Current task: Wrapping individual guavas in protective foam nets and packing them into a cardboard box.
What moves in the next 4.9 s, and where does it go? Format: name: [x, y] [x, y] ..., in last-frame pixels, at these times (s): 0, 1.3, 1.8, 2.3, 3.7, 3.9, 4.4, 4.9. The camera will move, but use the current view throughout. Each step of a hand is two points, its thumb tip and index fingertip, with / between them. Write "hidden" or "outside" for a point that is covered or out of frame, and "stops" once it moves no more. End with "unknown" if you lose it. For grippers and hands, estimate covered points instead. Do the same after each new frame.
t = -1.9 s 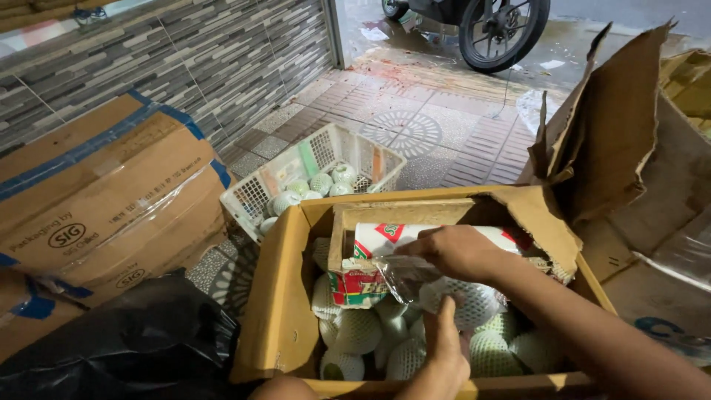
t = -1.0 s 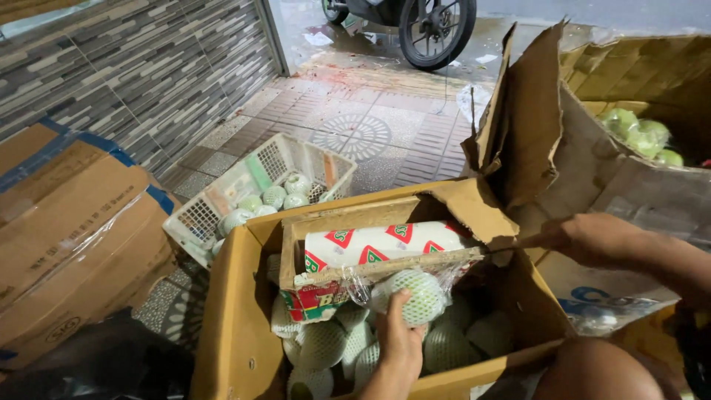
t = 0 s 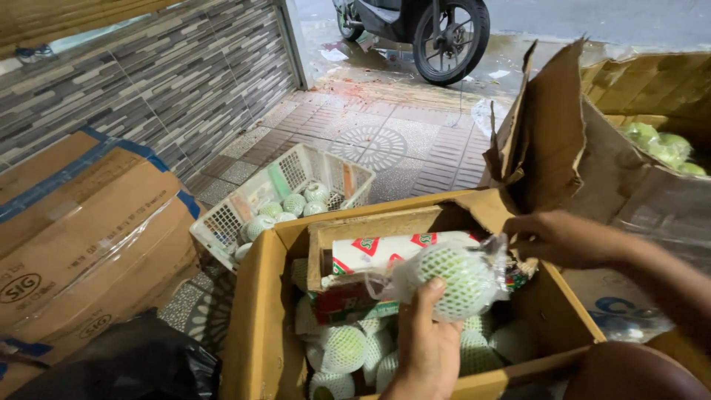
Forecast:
guava in white foam net and clear film: [450, 281] [329, 241] [421, 258] [455, 240] [418, 295] [419, 294] [416, 297] [415, 299]
left hand: [437, 285]/[440, 259] [314, 250]/[313, 225] [444, 294]/[397, 234] [428, 272]/[415, 248] [345, 251]/[351, 257] [355, 262]/[353, 269] [385, 300]/[382, 266] [367, 247]/[371, 249]
right hand: [514, 250]/[510, 254] [439, 323]/[457, 330] [449, 278]/[401, 288] [466, 254]/[445, 222] [415, 332]/[409, 266] [415, 333]/[412, 268] [411, 332]/[408, 266] [413, 335]/[408, 279]

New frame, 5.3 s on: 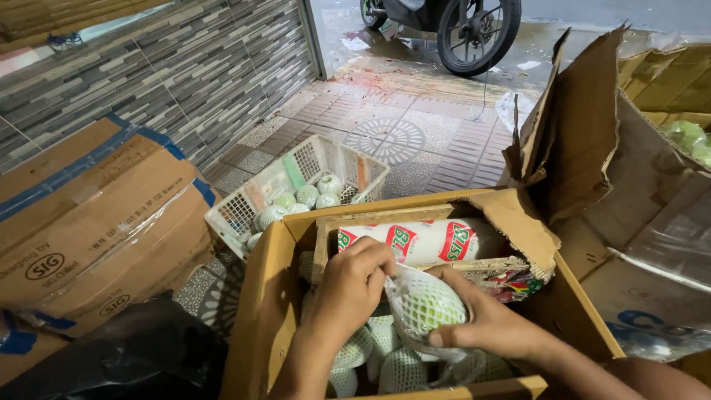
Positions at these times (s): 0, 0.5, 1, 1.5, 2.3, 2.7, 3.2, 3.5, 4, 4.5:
guava in white foam net and clear film: [430, 308] [451, 318] [429, 294] [431, 295] [407, 282] [429, 321] [389, 280] [417, 310] [407, 289] [443, 350]
left hand: [371, 271]/[386, 272] [404, 286]/[406, 286] [387, 266]/[394, 255] [387, 277]/[381, 270] [369, 263]/[366, 264] [399, 271]/[420, 274] [356, 259]/[375, 244] [390, 265]/[406, 261] [371, 262]/[391, 250] [424, 296]/[440, 297]
right hand: [432, 340]/[419, 287] [471, 321]/[422, 287] [414, 329]/[431, 260] [416, 336]/[426, 259] [393, 321]/[420, 253] [434, 254]/[402, 277] [415, 306]/[427, 275] [434, 249]/[419, 260] [434, 274]/[428, 270] [424, 286]/[394, 304]

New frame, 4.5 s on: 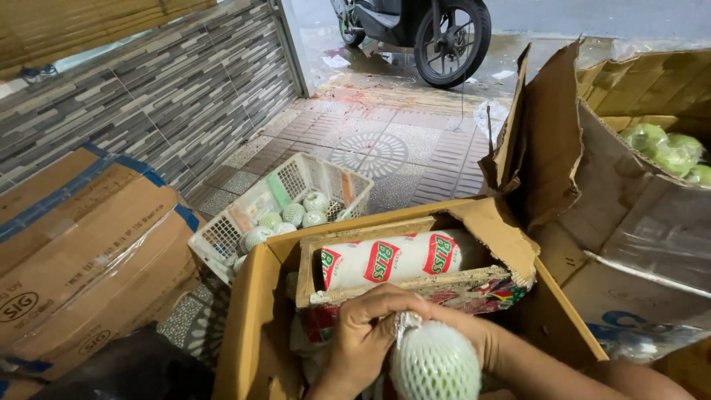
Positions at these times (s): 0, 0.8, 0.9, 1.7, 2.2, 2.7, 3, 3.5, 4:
guava in white foam net and clear film: [435, 364] [399, 294] [402, 291] [410, 275] [413, 278] [457, 290] [658, 279] outside outside
left hand: [410, 312]/[427, 311] [361, 273]/[375, 260] [370, 274]/[379, 259] [401, 285]/[397, 278] [409, 291]/[379, 256] [457, 321]/[443, 269] [682, 315]/[621, 259] outside outside
right hand: [413, 300]/[386, 319] [387, 333]/[397, 260] [388, 329]/[404, 257] [395, 305]/[420, 245] [396, 313]/[425, 245] [518, 355]/[539, 261] outside outside outside

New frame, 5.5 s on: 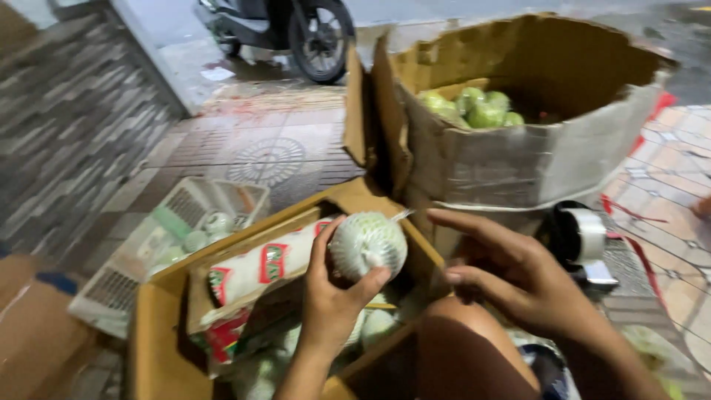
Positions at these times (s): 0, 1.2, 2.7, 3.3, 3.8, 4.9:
guava in white foam net and clear film: [368, 247] [281, 265] [287, 278] [277, 266] [296, 278] [301, 268]
small strip of clear tape: [404, 214] [275, 235] hidden hidden hidden hidden
left hand: [385, 270]/[344, 221] [299, 291]/[267, 244] [278, 292]/[265, 255] [303, 297]/[260, 258] [255, 301]/[257, 290] [226, 306]/[229, 308]
right hand: [449, 276]/[431, 215] [307, 274]/[284, 227] [308, 244]/[300, 236] [305, 273]/[291, 241] [309, 320]/[287, 244] [314, 306]/[294, 240]

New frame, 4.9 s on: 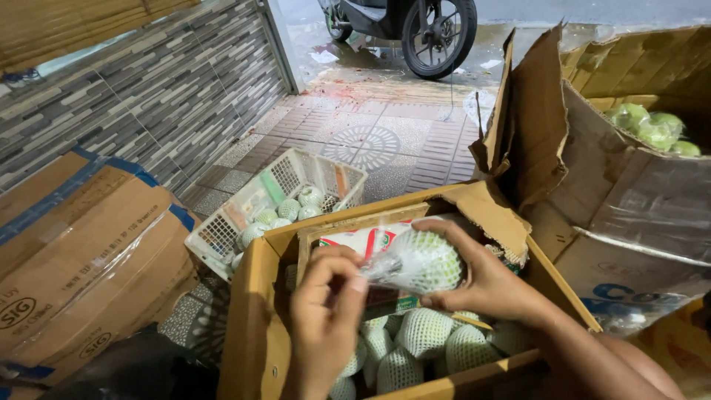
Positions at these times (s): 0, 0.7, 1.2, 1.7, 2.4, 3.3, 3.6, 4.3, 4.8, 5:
guava in white foam net and clear film: [427, 261] [413, 276] [417, 262] [415, 276] [411, 285] [419, 289] [418, 289] [413, 292] [418, 299] [416, 301]
left hand: [358, 279]/[359, 281] [372, 295]/[373, 281] [334, 270]/[338, 270] [349, 277]/[355, 252] [341, 259]/[345, 255] [368, 281]/[387, 263] [347, 262]/[359, 248] [344, 272]/[374, 255] [363, 273]/[379, 261] [337, 270]/[351, 255]
right hand: [424, 301]/[416, 230] [415, 311]/[401, 245] [411, 298]/[408, 229] [415, 310]/[405, 246] [410, 313]/[400, 266] [420, 320]/[407, 272] [420, 312]/[412, 275] [411, 322]/[408, 275] [420, 327]/[406, 280] [417, 326]/[404, 283]

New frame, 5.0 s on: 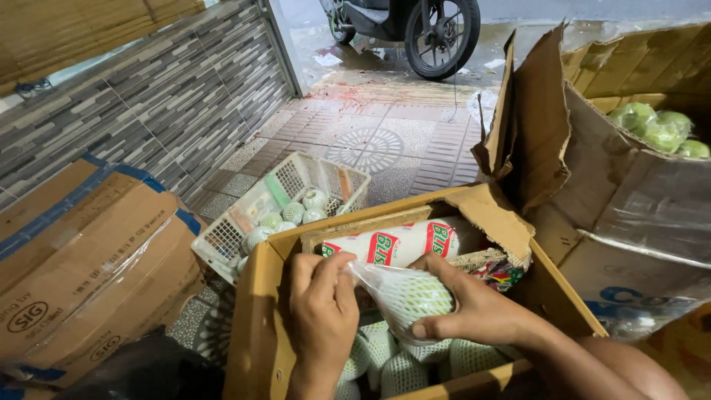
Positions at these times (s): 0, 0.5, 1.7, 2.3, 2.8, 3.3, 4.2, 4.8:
guava in white foam net and clear film: [417, 303] [412, 304] [392, 274] [393, 272] [390, 294] [387, 312] [383, 304] [388, 285]
left hand: [337, 273]/[351, 258] [368, 290]/[382, 273] [337, 262]/[343, 254] [333, 270]/[346, 255] [337, 272]/[341, 264] [344, 280]/[351, 269] [324, 274]/[334, 259] [327, 267]/[341, 257]
right hand: [418, 328]/[404, 285] [413, 331]/[403, 285] [389, 315]/[413, 253] [403, 311]/[417, 261] [419, 263]/[372, 295] [410, 272]/[358, 339] [406, 281]/[395, 278] [414, 290]/[396, 256]

